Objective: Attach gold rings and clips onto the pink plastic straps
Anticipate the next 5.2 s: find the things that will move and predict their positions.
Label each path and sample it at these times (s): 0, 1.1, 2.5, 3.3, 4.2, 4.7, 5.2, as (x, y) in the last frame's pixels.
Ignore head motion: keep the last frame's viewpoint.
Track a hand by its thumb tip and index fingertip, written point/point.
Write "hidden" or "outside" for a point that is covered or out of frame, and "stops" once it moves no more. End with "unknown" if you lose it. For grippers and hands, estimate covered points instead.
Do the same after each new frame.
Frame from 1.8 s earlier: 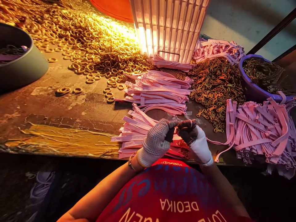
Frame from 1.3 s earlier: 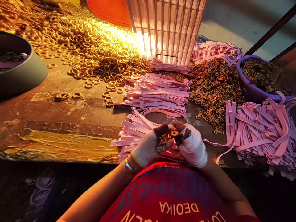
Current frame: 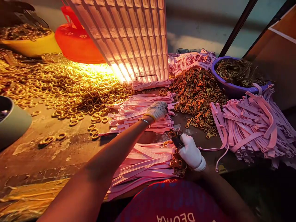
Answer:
pink plastic strap: hidden (138, 139) (155, 147) hidden hidden hidden hidden
handful of gold rings: hidden hidden hidden (146, 164) (153, 162) hidden hidden
gold ring: hidden hidden hidden hidden (167, 142) (166, 142) (173, 140)
gold metal clip: (178, 133) (172, 135) (178, 140) hidden hidden hidden hidden
gold metal clip: hidden hidden hidden (187, 123) (172, 142) (172, 140) (179, 138)
left hand: (166, 108)/(167, 109) (164, 134)/(161, 141) (148, 152)/(148, 156) (155, 147)/(157, 154) (165, 142)/(161, 149) (167, 106)/(167, 109) (180, 111)/(178, 113)
right hand: (176, 140)/(178, 146) (174, 145)/(169, 142) (174, 154)/(175, 155) (188, 125)/(186, 125) (169, 151)/(172, 153) (171, 146)/(176, 153) (177, 144)/(175, 148)

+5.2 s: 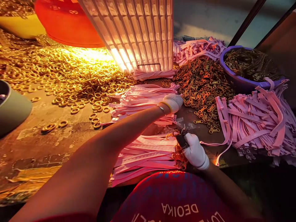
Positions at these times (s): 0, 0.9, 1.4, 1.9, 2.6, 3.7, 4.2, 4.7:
pink plastic strap: hidden (155, 124) (153, 126) (149, 138) hidden hidden hidden hidden
gold ring: (176, 133) (165, 137) (168, 137) (170, 137) hidden hidden hidden hidden
gold ring: hidden hidden hidden hidden hidden (164, 142) (174, 119) hidden
gold metal clip: (182, 131) (169, 137) (169, 137) (178, 139) hidden hidden hidden hidden
gold metal clip: hidden hidden hidden hidden hidden (171, 138) (178, 120) hidden
left hand: (183, 105)/(181, 106) (165, 142)/(162, 150) (162, 146)/(163, 150) unknown
right hand: (179, 138)/(178, 142) (173, 139)/(172, 142) (174, 145)/(173, 145) (174, 150)/(179, 148) (202, 127)/(199, 125) (169, 145)/(162, 140) (173, 126)/(176, 130) unknown

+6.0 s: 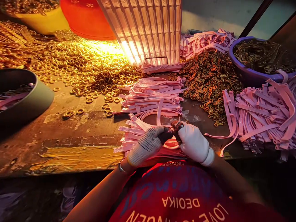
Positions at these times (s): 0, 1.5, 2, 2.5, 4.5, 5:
pink plastic strap: (159, 113) (151, 134) (151, 134) (151, 134) hidden hidden
left hand: (172, 133)/(173, 137) (163, 100)/(165, 96) (155, 84)/(155, 83) (168, 112)/(170, 110) (164, 124)/(166, 112) (165, 118)/(168, 110)
right hand: (181, 133)/(177, 130) (201, 119)/(202, 120) (195, 119)/(196, 118) (199, 97)/(199, 98) (178, 130)/(174, 125) (163, 124)/(164, 116)

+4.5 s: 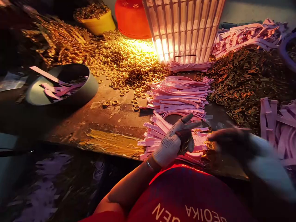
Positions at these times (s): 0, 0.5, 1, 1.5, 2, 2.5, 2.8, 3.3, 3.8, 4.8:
gold ring: hidden hidden (193, 126) (197, 133) (202, 126) (206, 120) (202, 123) (194, 128) (197, 131) (198, 131)
gold metal clip: hidden (199, 124) (199, 124) (201, 131) (204, 124) (212, 120) (208, 123) (199, 127) (202, 128) (203, 132)
left hand: (193, 129)/(194, 115) (194, 123)/(194, 113) (192, 127)/(191, 135) (197, 132)/(192, 142) (202, 119)/(199, 124) (196, 107)/(200, 104) (194, 108)/(196, 108) (193, 126)/(189, 134) (194, 134)/(192, 140) (196, 138)/(195, 145)
right hand: (211, 141)/(206, 133) (190, 129)/(192, 120) (198, 124)/(200, 120) (202, 139)/(198, 138) (204, 131)/(202, 130) (210, 126)/(204, 122) (207, 129)/(200, 123) (203, 134)/(202, 135) (205, 137)/(202, 136) (202, 140)/(200, 137)

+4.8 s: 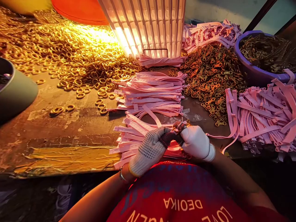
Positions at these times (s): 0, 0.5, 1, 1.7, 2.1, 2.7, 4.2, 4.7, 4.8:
pink plastic strap: (154, 117) (156, 126) hidden hidden hidden hidden hidden hidden hidden
handful of gold rings: hidden hidden (157, 130) (157, 148) (158, 151) hidden hidden hidden hidden
gold ring: hidden hidden hidden hidden (170, 132) hidden (215, 121) (207, 122) (207, 123)
gold metal clip: hidden hidden hidden (182, 118) (175, 129) (168, 130) (219, 127) (211, 127) (211, 128)
left hand: (171, 133)/(172, 141) (147, 129)/(145, 130) (155, 111)/(167, 117) (168, 129)/(170, 135) (167, 130)/(168, 139) (162, 126)/(163, 136) unknown
right hand: (179, 135)/(177, 132) (185, 136)/(186, 136) (213, 104)/(209, 103) (187, 124)/(178, 115) (180, 132)/(177, 131) (172, 132)/(175, 137) (217, 130)/(212, 128) (208, 131)/(204, 127) (209, 132)/(204, 127)

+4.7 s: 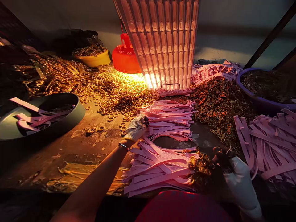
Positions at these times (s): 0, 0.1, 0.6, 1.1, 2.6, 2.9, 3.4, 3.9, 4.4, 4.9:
pink plastic strap: hidden (146, 123) (154, 126) (169, 136) hidden hidden hidden hidden hidden hidden
handful of gold rings: hidden hidden hidden hidden hidden (168, 162) (171, 163) (168, 174) (164, 168) (162, 162)
gold ring: (217, 150) (217, 151) (200, 148) (185, 150) hidden hidden hidden hidden hidden hidden
gold metal clip: (222, 155) (222, 156) (205, 151) (189, 151) hidden hidden hidden hidden hidden hidden
left hand: (147, 125)/(147, 122) (145, 123)/(144, 120) (166, 138)/(165, 136) (185, 152)/(179, 158) unknown
right hand: (219, 160)/(214, 155) (220, 162)/(214, 156) (209, 157)/(202, 144) (195, 153)/(192, 157) (214, 141)/(213, 138) (222, 132)/(222, 130) (184, 152)/(177, 144) (177, 152)/(179, 138) (180, 151)/(179, 141) (178, 151)/(181, 153)

